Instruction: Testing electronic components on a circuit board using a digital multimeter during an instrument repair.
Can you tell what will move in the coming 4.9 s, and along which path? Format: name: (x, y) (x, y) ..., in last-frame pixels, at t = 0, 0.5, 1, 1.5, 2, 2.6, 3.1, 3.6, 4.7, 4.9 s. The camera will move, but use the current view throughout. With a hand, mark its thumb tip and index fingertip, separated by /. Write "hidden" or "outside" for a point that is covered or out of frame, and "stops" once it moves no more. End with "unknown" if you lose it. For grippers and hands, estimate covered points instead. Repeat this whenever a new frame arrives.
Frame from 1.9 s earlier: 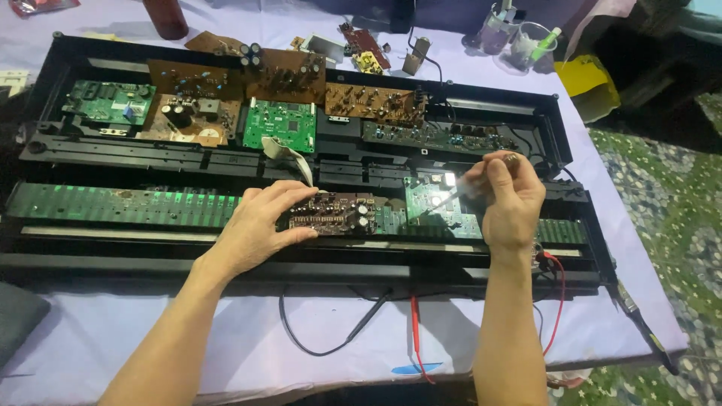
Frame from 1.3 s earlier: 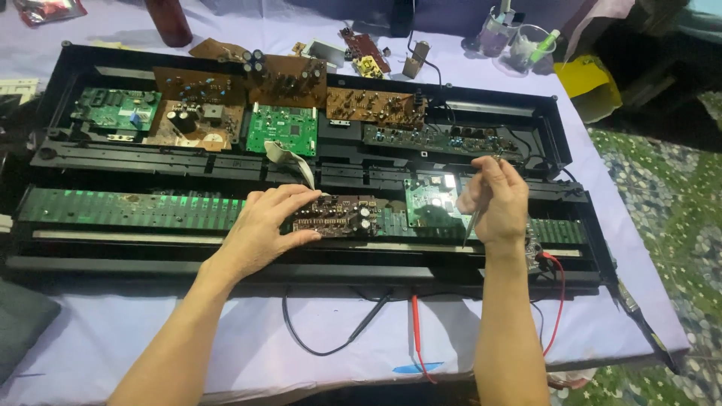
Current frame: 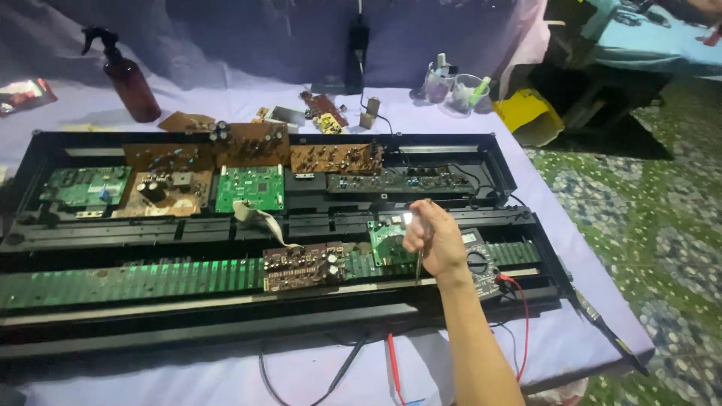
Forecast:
slim metal screwdriver: (421, 254) (428, 239) (436, 223) (432, 230) (425, 237) (422, 252) (419, 247) (413, 251) (418, 239) (419, 238)
right hand: (426, 204)/(415, 207) (444, 195)/(427, 209) (445, 198)/(438, 191) (436, 202)/(430, 201) (428, 211)/(420, 204) (448, 209)/(431, 232) (444, 207)/(420, 227) (419, 204)/(425, 234) (437, 188)/(414, 206) (445, 187)/(421, 199)

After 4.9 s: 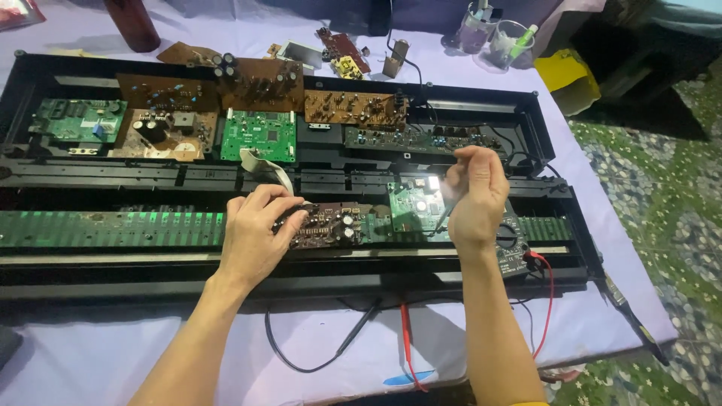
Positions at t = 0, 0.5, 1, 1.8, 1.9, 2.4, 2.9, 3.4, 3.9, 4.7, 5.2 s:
right hand: (489, 151)/(458, 163) (491, 156)/(474, 165) (507, 152)/(477, 168) (481, 155)/(462, 172) (477, 152)/(459, 168) (482, 160)/(457, 185) (447, 183)/(445, 154) (461, 196)/(448, 175) (455, 198)/(436, 177) (462, 187)/(453, 175) (457, 202)/(441, 185)

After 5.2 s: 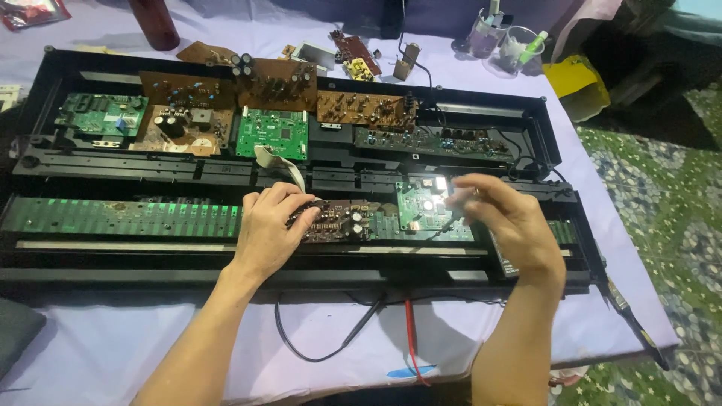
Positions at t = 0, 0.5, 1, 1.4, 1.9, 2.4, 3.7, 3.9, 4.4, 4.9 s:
slim metal screwdriver: (460, 212) (456, 208) (459, 210) (468, 204) (464, 201) (461, 207) (448, 215) (450, 214) (458, 221) (451, 224)
right hand: (467, 201)/(452, 185) (460, 190)/(455, 167) (473, 184)/(463, 182) (483, 176)/(471, 174) (475, 174)/(464, 169) (470, 178)/(460, 168) (464, 158)/(447, 204) (460, 162)/(439, 198) (508, 159)/(473, 189) (490, 162)/(460, 197)

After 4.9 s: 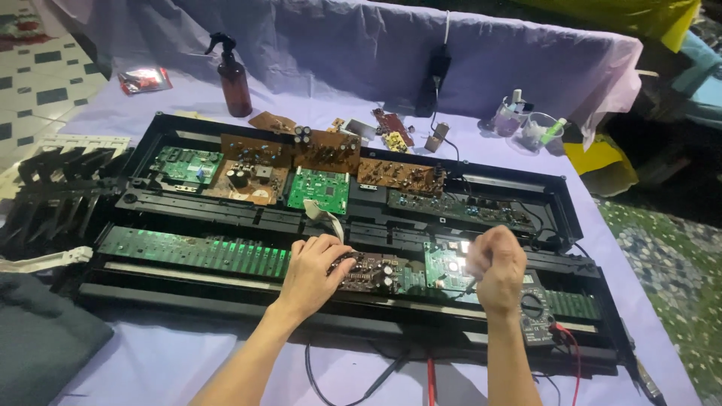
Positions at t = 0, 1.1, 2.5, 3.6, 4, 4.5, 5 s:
slim metal screwdriver: (474, 281) (490, 265) (487, 264) (488, 267) stops
right hand: (510, 229)/(482, 257) (488, 239)/(493, 235) (502, 247)/(492, 225) (501, 248)/(508, 233) (494, 249)/(491, 241) (497, 249)/(492, 242) (499, 248)/(499, 233)

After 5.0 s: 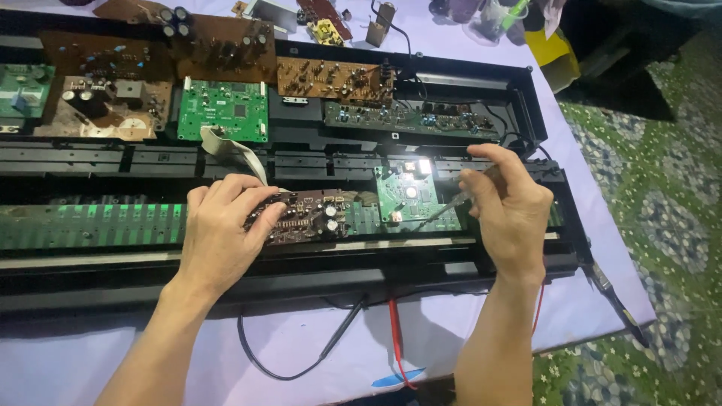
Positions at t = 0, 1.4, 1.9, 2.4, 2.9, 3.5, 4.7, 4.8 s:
slim metal screwdriver: (456, 201) (453, 200) (453, 200) (449, 206) (458, 195) (457, 202) (362, 159) (358, 158)
right hand: (470, 169)/(468, 149) (471, 172)/(467, 159) (462, 172)/(466, 164) (465, 187)/(452, 180) (471, 170)/(460, 152) (472, 173)/(460, 171) (363, 115)/(352, 113) (354, 121)/(344, 120)

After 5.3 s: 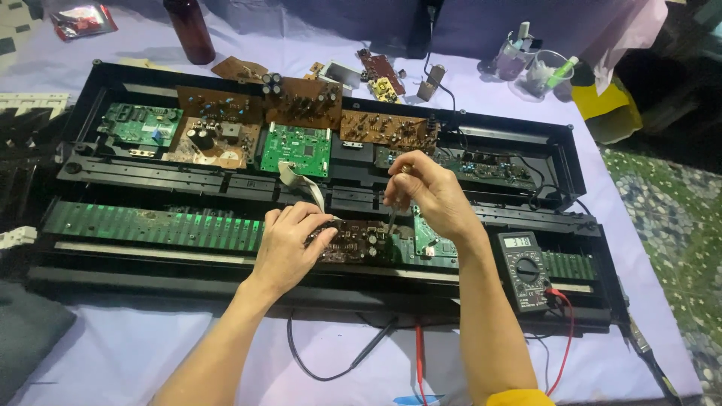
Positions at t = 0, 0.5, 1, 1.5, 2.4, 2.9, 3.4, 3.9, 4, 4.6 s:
right hand: (398, 176)/(388, 174) (398, 184)/(389, 189) (405, 161)/(390, 203) (409, 155)/(398, 184) (394, 194)/(392, 186) (384, 169)/(380, 193) (399, 165)/(389, 194) (400, 187)/(398, 178) (400, 194)/(398, 181) (397, 181)/(390, 184)

